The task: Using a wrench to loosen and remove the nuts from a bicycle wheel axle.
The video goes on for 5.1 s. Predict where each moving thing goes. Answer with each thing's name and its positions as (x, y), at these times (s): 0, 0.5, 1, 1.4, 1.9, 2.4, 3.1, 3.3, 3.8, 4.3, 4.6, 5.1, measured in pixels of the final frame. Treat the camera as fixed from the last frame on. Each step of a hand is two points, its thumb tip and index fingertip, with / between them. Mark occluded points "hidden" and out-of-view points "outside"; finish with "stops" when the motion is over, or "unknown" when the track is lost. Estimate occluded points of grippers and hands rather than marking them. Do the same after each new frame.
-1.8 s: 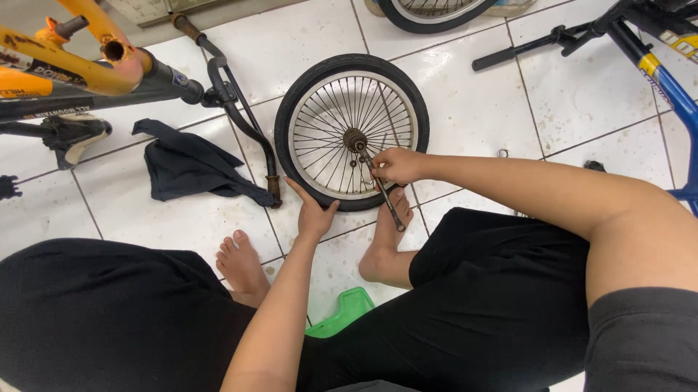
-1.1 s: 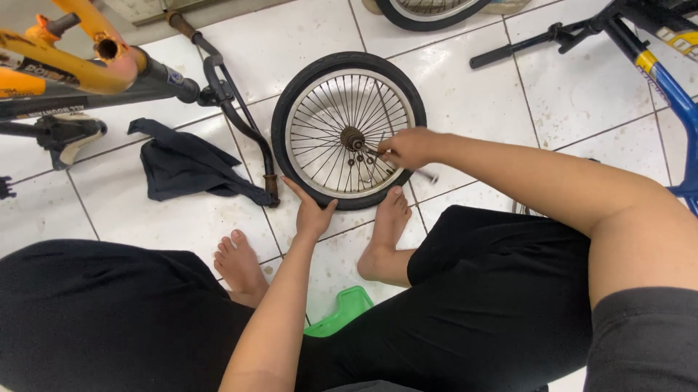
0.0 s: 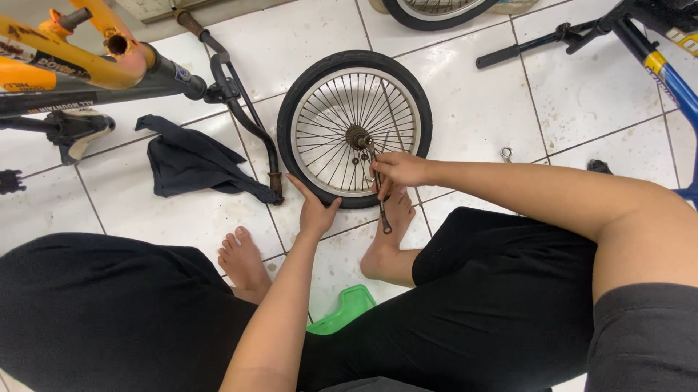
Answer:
long metal combination wrench: (378, 187) (382, 188) (411, 120) (400, 162) (381, 188) (409, 134) (388, 174) (382, 182) (383, 185) (393, 173) (407, 115) (394, 172)
right hand: (375, 162)/(377, 179) (374, 163)/(375, 179) (388, 132)/(403, 128) (392, 156)/(393, 167) (376, 171)/(374, 181) (396, 138)/(398, 137) (385, 161)/(383, 168) (380, 167)/(377, 174) (380, 175)/(381, 182) (387, 169)/(392, 175) (395, 122)/(390, 118) (389, 163)/(388, 172)

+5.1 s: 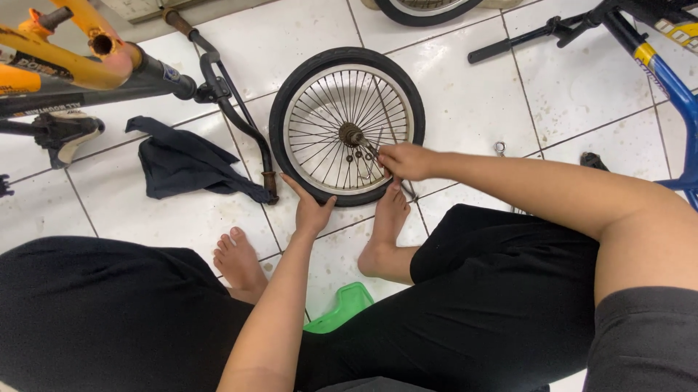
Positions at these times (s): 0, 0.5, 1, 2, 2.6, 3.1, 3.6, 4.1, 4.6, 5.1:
long metal combination wrench: (388, 170) (378, 183) (405, 127) (382, 87) (380, 83) (395, 150) (380, 184) (367, 190) (404, 135) (402, 137)
right hand: (383, 161)/(383, 170) (372, 167)/(373, 178) (389, 134)/(390, 131) (377, 113)/(371, 102) (368, 124)/(370, 104) (379, 144)/(378, 146) (371, 165)/(374, 180) (362, 164)/(362, 175) (386, 140)/(392, 139) (383, 140)/(385, 142)

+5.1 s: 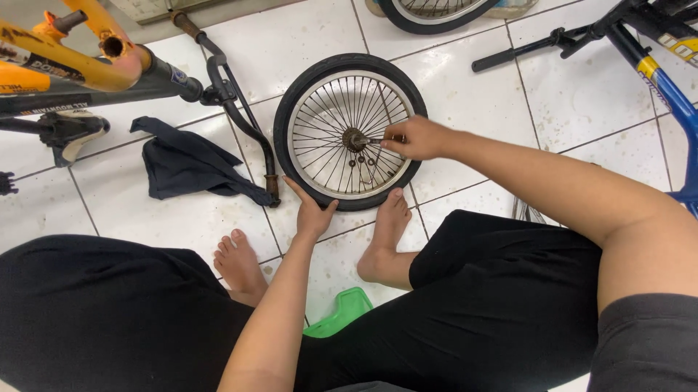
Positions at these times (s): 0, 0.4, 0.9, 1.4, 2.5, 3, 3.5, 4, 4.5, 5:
long metal combination wrench: (406, 142) (383, 186) (385, 185) (401, 107) (375, 193) (377, 192) (392, 174) (400, 96) (384, 184) (376, 191)
right hand: (386, 144)/(388, 147) (376, 174)/(374, 179) (377, 171)/(376, 178) (387, 125)/(388, 121) (372, 179)/(373, 186) (372, 175)/(373, 185) (386, 169)/(387, 170) (392, 117)/(391, 116) (381, 169)/(380, 173) (371, 177)/(371, 184)

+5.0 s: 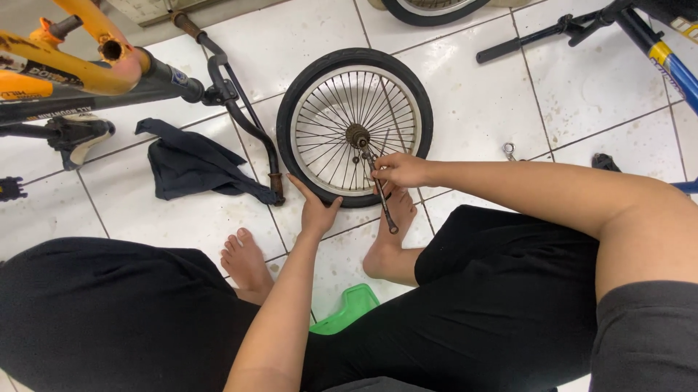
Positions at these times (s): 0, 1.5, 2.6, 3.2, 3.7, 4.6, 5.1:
long metal combination wrench: (378, 187) (409, 109) (387, 180) (403, 164) (398, 97) (390, 179) (394, 88)
right hand: (373, 174)/(374, 181) (397, 116)/(399, 114) (381, 168)/(382, 181) (393, 158)/(391, 162) (388, 115)/(391, 108) (386, 169)/(386, 178) (389, 106)/(384, 99)

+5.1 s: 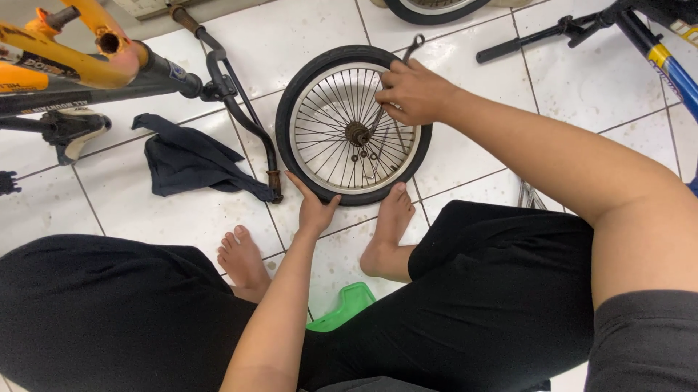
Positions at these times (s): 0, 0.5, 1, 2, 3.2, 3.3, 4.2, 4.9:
long metal combination wrench: (393, 87) (400, 165) (374, 187) (405, 89) (381, 169) (381, 172) (395, 173) (392, 181)
left hand: (334, 199)/(286, 174) (334, 196)/(287, 172) (334, 197)/(288, 172) (331, 200)/(284, 173) (349, 200)/(338, 166) (341, 189)/(337, 176) (319, 140)/(279, 108) (314, 138)/(289, 111)
right hand: (388, 105)/(383, 97) (392, 156)/(391, 163) (372, 174)/(373, 186) (390, 102)/(390, 103) (375, 159)/(369, 160) (372, 161)/(370, 157) (389, 159)/(381, 171) (386, 157)/(377, 172)

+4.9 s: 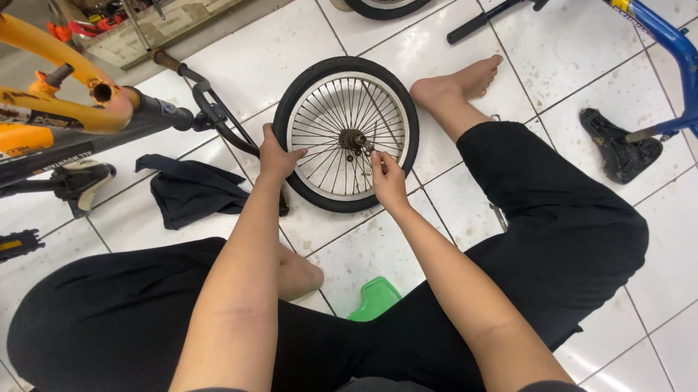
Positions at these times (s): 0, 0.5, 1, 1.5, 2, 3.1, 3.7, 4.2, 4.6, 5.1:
long metal combination wrench: (385, 173) (383, 168) (397, 103) (384, 183) (379, 180) (397, 120) (379, 187) (379, 186) (388, 172) (387, 104)
left hand: (304, 147)/(277, 126) (297, 149)/(266, 124) (300, 150)/(266, 124) (297, 149)/(263, 121) (296, 147)/(265, 116) (296, 157)/(262, 125) (294, 155)/(263, 128) stops
right hand: (375, 152)/(370, 168) (366, 154)/(370, 167) (360, 122)/(381, 124) (368, 162)/(367, 179) (364, 157)/(364, 176) (359, 135)/(377, 136) (359, 171)/(355, 180) (364, 163)/(359, 177) (367, 159)/(365, 167) (354, 114)/(372, 125)

